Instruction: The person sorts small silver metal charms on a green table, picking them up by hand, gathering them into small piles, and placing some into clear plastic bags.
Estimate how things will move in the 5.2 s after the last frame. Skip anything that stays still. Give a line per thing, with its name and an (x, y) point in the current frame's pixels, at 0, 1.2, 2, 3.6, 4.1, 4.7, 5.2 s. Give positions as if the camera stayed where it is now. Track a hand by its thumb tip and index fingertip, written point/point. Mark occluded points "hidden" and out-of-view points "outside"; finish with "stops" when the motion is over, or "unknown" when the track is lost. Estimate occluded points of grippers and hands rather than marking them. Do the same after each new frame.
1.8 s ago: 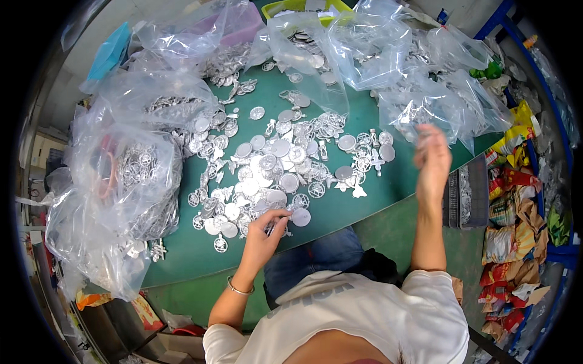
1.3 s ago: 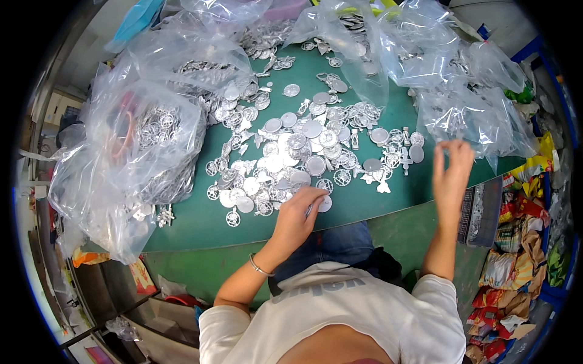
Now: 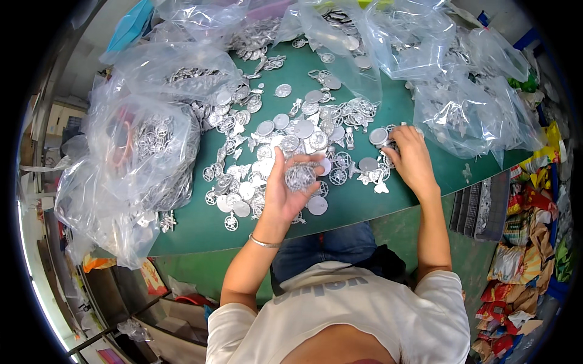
bunch of round openwork silver charms: (300, 177) (295, 197) (333, 117) (339, 186) (307, 184) hidden hidden
left hand: (283, 151)/(305, 153) (298, 185)/(301, 167) (339, 116)/(341, 108) (337, 154)/(356, 156) (300, 160)/(306, 159) (123, 134)/(121, 130) (336, 129)/(344, 113)
right hand: (388, 147)/(394, 138) (335, 55)/(331, 63) (379, 128)/(380, 118) (356, 169)/(354, 162) (347, 159)/(343, 153) (352, 180)/(347, 179) (359, 134)/(348, 116)

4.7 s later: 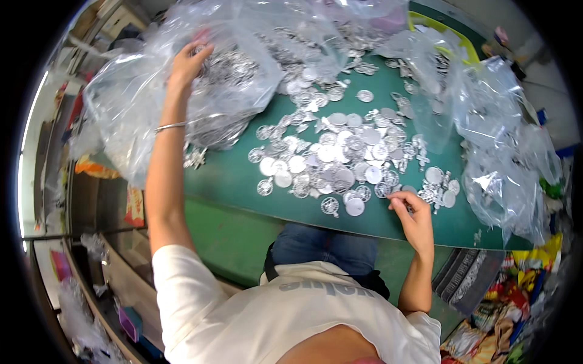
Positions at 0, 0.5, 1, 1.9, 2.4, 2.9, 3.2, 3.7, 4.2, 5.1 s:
small bunch of round openwork silver charms: hidden hidden (432, 157) (427, 123) (406, 107) (405, 132) (401, 169) (408, 209) (403, 205) (393, 200)
bunch of round openwork silver charms: hidden hidden hidden hidden hidden (339, 157) hidden hidden hidden (322, 199)
left hand: (208, 48)/(206, 44) (399, 151)/(411, 142) (382, 131)/(388, 125) (374, 119)/(372, 117) (358, 103)/(354, 96) (351, 143)/(359, 138) (312, 137)/(319, 131) (327, 166)/(330, 161) (340, 190)/(341, 177) (321, 184)/(327, 187)
right hand: (395, 199)/(391, 196) (412, 165)/(412, 146) (436, 160)/(431, 158) (430, 113)/(419, 111) (403, 113)/(412, 111) (411, 118)/(402, 117) (402, 155)/(396, 154) (414, 173)/(405, 174) (366, 179)/(363, 170) (381, 198)/(378, 191)

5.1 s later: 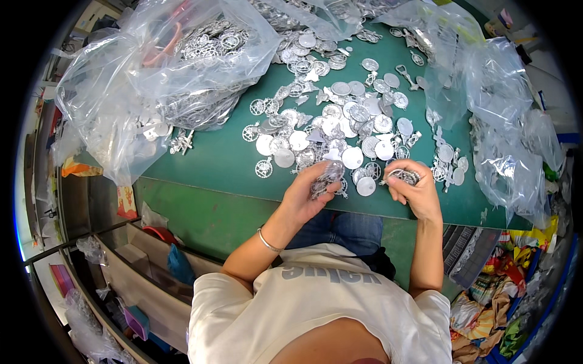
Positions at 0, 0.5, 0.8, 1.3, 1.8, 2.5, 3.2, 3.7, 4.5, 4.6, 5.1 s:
small bunch of round openwork silver charms: (404, 177) (405, 170) (406, 167) (419, 183) (413, 167) (400, 179) (383, 193) hidden hidden hidden hidden
bunch of round openwork silver charms: (326, 179) hidden hidden hidden (326, 184) (332, 190) (362, 189) (329, 157) hidden hidden hidden
left hand: (325, 163)/(331, 166) (348, 182)/(351, 164) (343, 156)/(344, 149) (339, 193)/(337, 174) (342, 194)/(342, 176) (335, 166)/(351, 160) (356, 156)/(384, 168) (313, 133)/(327, 123) (308, 170)/(310, 149) (309, 179)/(307, 158) (300, 173)/(300, 162)
right hand: (391, 176)/(387, 168) (381, 180)/(373, 162) (393, 159)/(392, 154) (415, 167)/(411, 162) (408, 161)/(411, 159) (404, 156)/(410, 146) (370, 180)/(372, 177) (374, 179)/(374, 171) (355, 174)/(347, 156) (375, 167)/(364, 152) (344, 168)/(344, 154)

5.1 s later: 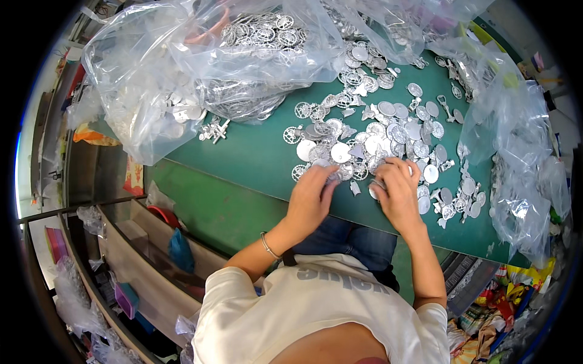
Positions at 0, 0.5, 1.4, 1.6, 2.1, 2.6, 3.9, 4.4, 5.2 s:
small bunch of round openwork silver charms: hidden hidden (399, 145) (424, 156) (423, 183) hidden (358, 126) (363, 122) (370, 117)
bunch of round openwork silver charms: hidden hidden hidden hidden (318, 147) (315, 129) hidden hidden (300, 146)
left hand: (335, 185)/(338, 174) (346, 161)/(342, 142) (334, 164)/(335, 149) (334, 170)/(333, 154) (332, 155)/(327, 138) (319, 137)/(311, 123) (298, 155)/(315, 138) (298, 155)/(317, 143) (307, 142)/(307, 138)
right hand: (376, 187)/(380, 173) (365, 153)/(359, 138) (395, 147)/(403, 153) (424, 139)/(418, 149) (418, 159)/(402, 155) (365, 174)/(369, 164) (354, 126)/(361, 124) (346, 105)/(349, 92) (360, 90)/(351, 92)

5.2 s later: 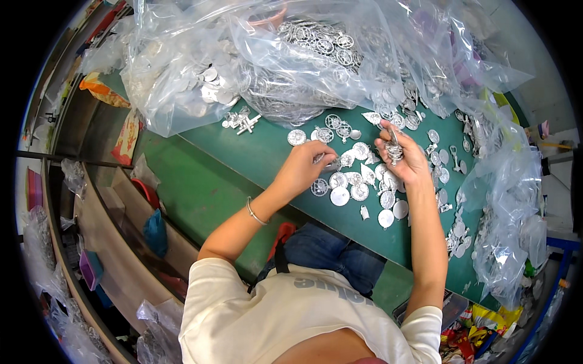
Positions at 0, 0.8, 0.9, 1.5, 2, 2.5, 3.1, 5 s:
small bunch of round openwork silver charms: (394, 150) (369, 142) (363, 139) (370, 133) (352, 140) hidden hidden hidden
bunch of round openwork silver charms: (324, 160) (309, 144) (309, 141) (309, 128) (314, 167) (327, 170) (308, 19) hidden
round silver medallion: hidden hidden hidden hidden hidden hidden (329, 181) (342, 181)
left hand: (333, 158)/(332, 154) (323, 140)/(319, 138) (333, 144)/(320, 128) (308, 123)/(317, 123) (312, 150)/(326, 149) (328, 144)/(349, 143) outside (323, 187)/(318, 173)
right hand: (392, 124)/(382, 123) (357, 127)/(358, 126) (352, 127)/(353, 119) (352, 132)/(356, 132) (342, 145)/(352, 134) (321, 179)/(323, 148) (395, 137)/(392, 131) (342, 187)/(349, 175)

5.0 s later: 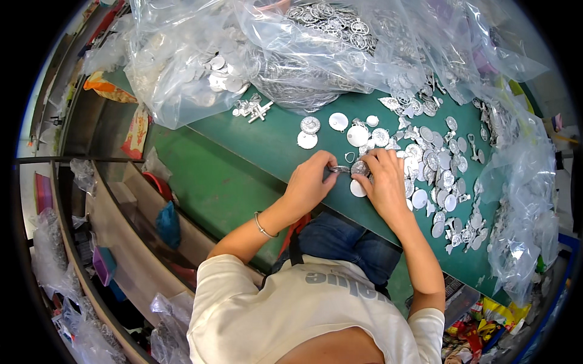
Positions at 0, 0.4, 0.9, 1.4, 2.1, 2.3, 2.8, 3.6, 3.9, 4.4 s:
small stack of openwork silver charms: (338, 169) (326, 167) (334, 177) (316, 174) (320, 177) (321, 180) (333, 181) (386, 224) (388, 225) (404, 232)
round silver medallion: (360, 169) (397, 167) (401, 161) hidden hidden hidden hidden hidden hidden hidden
small silver charm with a loop: hidden hidden hidden hidden hidden (460, 241) (483, 273) (485, 280) stops
left hand: (340, 176)/(334, 161) (335, 172)/(338, 159) (344, 175)/(350, 172) (317, 161)/(324, 158) (321, 160)/(325, 159) (326, 163)/(330, 156) (340, 165)/(344, 159) (397, 225)/(403, 232) (397, 227)/(404, 230) (413, 233)/(422, 225)
right hand: (360, 175)/(366, 163) (396, 167)/(400, 156) (393, 174)/(395, 158) (346, 168)/(351, 156) (423, 202)/(419, 193) (460, 239)/(456, 233) (481, 272)/(483, 271) (420, 214)/(435, 203) (452, 221)/(459, 222) (448, 231)/(459, 225)

